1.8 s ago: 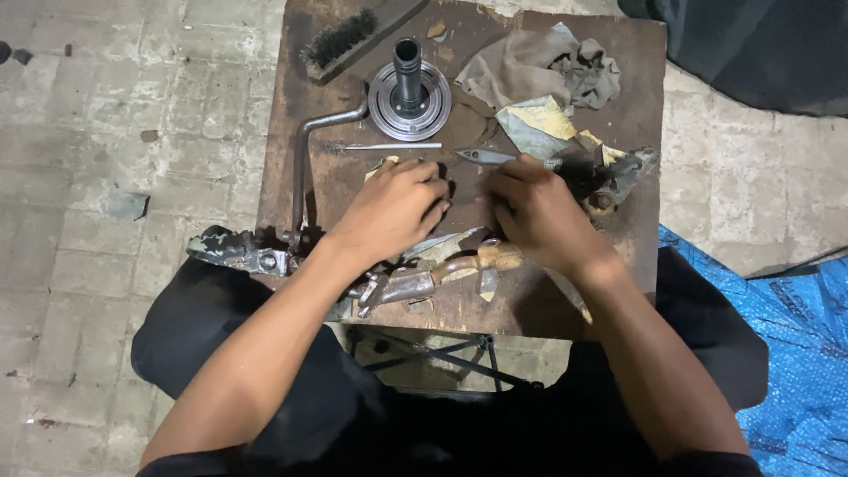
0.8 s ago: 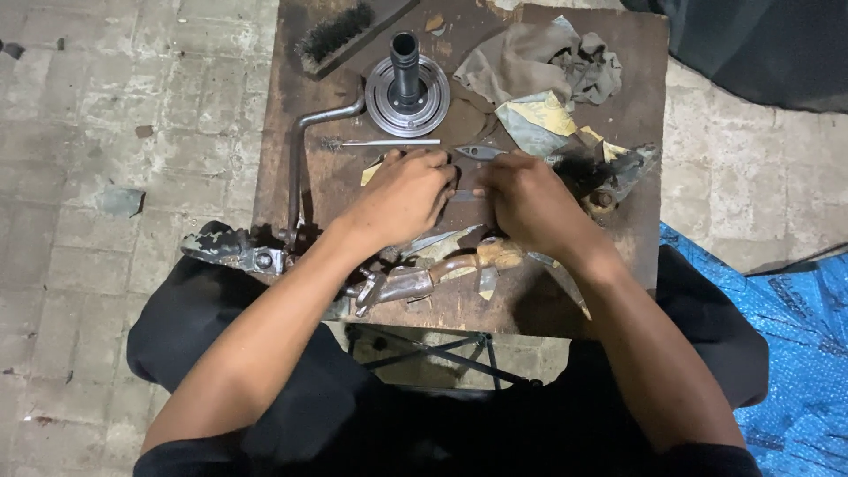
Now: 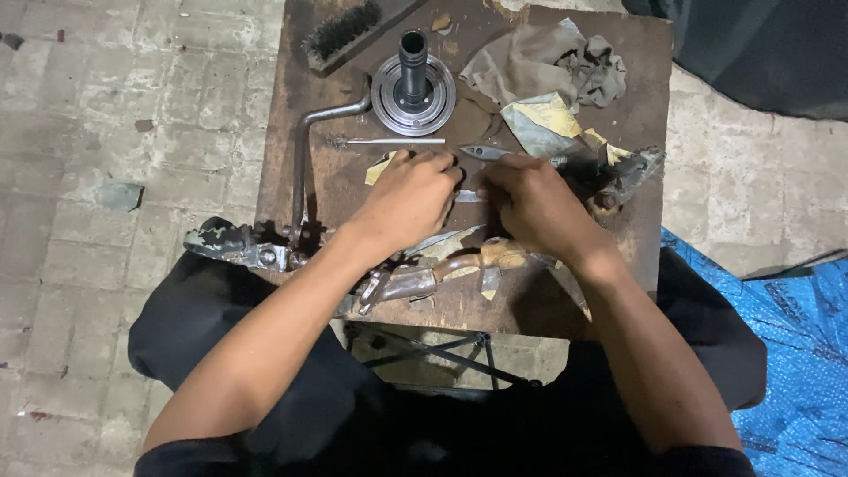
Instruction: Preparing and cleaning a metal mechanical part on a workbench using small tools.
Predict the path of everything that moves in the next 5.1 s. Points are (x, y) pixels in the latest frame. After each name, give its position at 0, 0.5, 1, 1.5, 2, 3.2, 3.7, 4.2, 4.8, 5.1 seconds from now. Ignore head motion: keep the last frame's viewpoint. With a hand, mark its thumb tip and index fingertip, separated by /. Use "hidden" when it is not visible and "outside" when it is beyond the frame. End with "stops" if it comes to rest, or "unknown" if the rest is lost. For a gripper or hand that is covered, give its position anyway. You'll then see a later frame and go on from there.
flat steel cutter blade: (469, 196) (466, 190) (473, 173) (474, 184) (472, 188) (463, 209) hidden hidden (457, 182) (456, 184)
left hand: (446, 191)/(448, 187) (438, 188)/(441, 188) (444, 180)/(441, 176) (448, 193)/(446, 188) (450, 195)/(446, 196) (449, 217)/(443, 208) (458, 177)/(455, 173) (433, 186)/(434, 184) (425, 187)/(435, 180) (429, 189)/(436, 167)
right hand: (497, 193)/(481, 191) (499, 193)/(479, 180) (501, 167)/(496, 152) (497, 189)/(479, 167) (495, 189)/(487, 158) (486, 212)/(475, 193) (484, 195)/(477, 185) (478, 202)/(473, 199) (473, 210)/(474, 209) (473, 213)/(473, 207)

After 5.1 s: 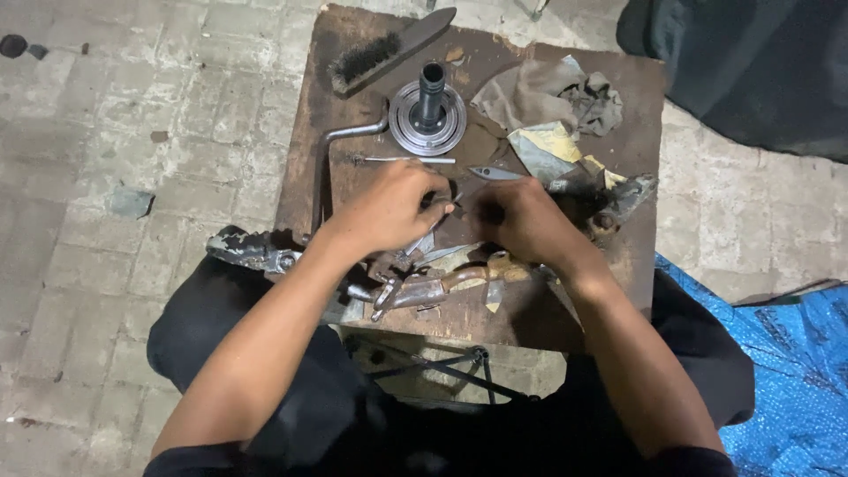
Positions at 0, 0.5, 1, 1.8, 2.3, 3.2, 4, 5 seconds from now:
flat steel cutter blade: (461, 203) (475, 203) (485, 205) (473, 216) stops
thin metal rod tool: (423, 240) (446, 194) (429, 217) stops
small wire brush with silver shaft: (403, 159) (403, 159) (446, 182) (432, 181) (450, 212) (452, 216) (405, 175) (429, 167)
left hand: (437, 205)/(443, 186) (436, 218)/(425, 197) (421, 200)/(402, 191) (378, 175)/(375, 170) (401, 204)/(401, 188) (410, 206)/(411, 202) (352, 179)/(354, 183) (414, 189)/(409, 173)
right hand: (475, 229)/(476, 224) (512, 210)/(498, 196) (504, 207)/(507, 188) (501, 211)/(504, 200) (496, 213)/(504, 195) (491, 217)/(500, 205) (545, 167)/(550, 147) (591, 151)/(594, 142)

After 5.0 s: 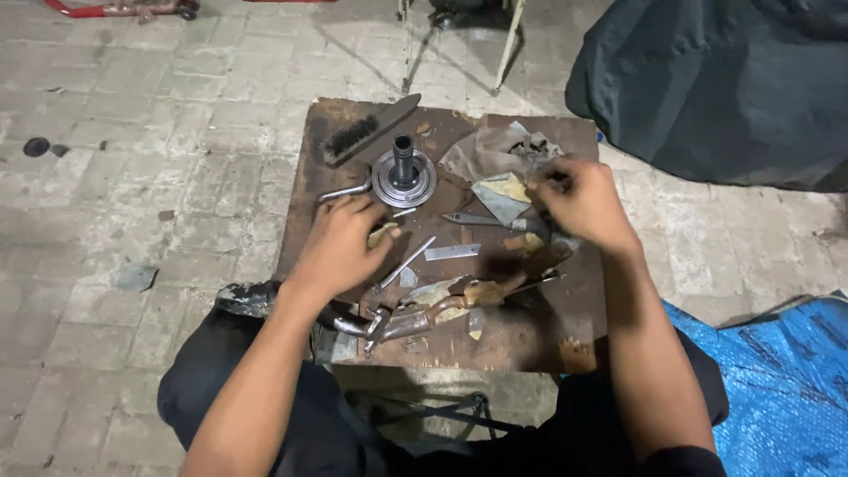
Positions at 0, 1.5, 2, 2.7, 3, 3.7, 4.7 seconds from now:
small wire brush with silver shaft: (400, 213) (364, 225) stops
small brown sandpaper piece: (553, 183) (427, 303) hidden hidden hidden hidden hidden
left hand: (390, 234)/(386, 222) (406, 318)/(420, 305) (403, 323)/(420, 312) (398, 324)/(419, 307) (396, 327)/(419, 304) (396, 325)/(422, 290) (399, 329)/(424, 292)
right hand: (536, 191)/(539, 184) (440, 336)/(414, 320) (459, 314)/(436, 296) (455, 313)/(437, 293) (438, 317)/(418, 308) (449, 313)/(434, 301) (449, 313)/(433, 304)

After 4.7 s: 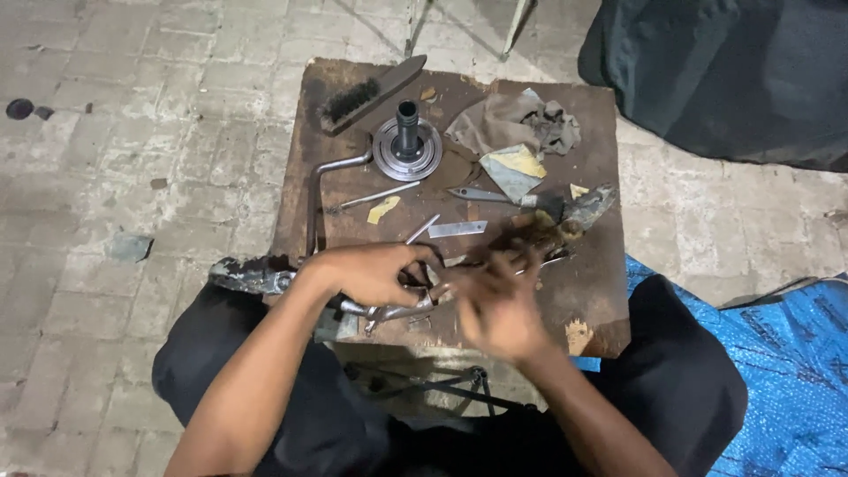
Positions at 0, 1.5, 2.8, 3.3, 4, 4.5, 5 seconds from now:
right hand: (461, 291)/(445, 281) (450, 285)/(455, 293) (462, 282)/(464, 289) (440, 300)/(433, 303) (443, 299)/(437, 301) (453, 302)/(430, 295) (446, 300)/(425, 289)

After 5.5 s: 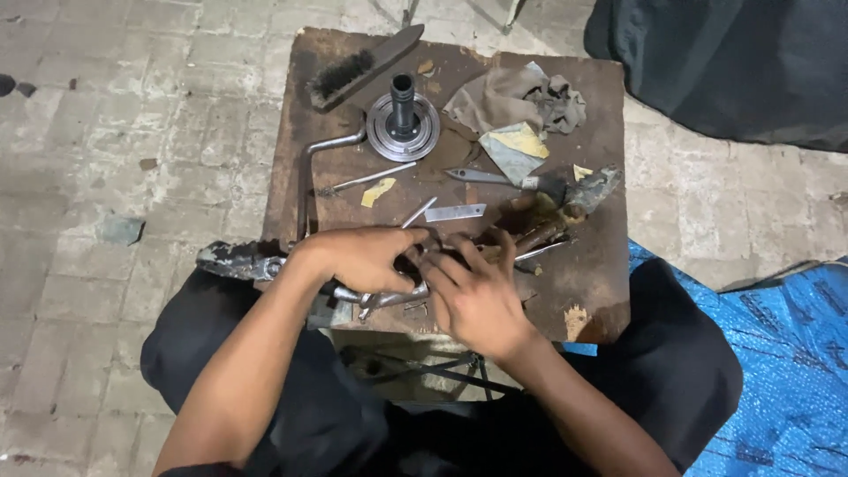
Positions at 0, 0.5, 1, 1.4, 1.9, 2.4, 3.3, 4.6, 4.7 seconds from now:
small brown sandpaper piece: (435, 252) (439, 254) (451, 275) (444, 275) (445, 269) (436, 276) stops
left hand: (404, 278)/(422, 237) (406, 284)/(424, 255) (441, 265)/(434, 257) (430, 267)/(429, 264) (438, 267)/(435, 263) (426, 265)/(433, 265) stops
right hand: (440, 278)/(421, 265) (455, 292)/(426, 281) (468, 292)/(454, 284) (445, 284)/(457, 277) (448, 277)/(467, 305) (433, 291)/(448, 319) (435, 289)/(447, 308) (439, 293)/(446, 300) (436, 289)/(445, 301)

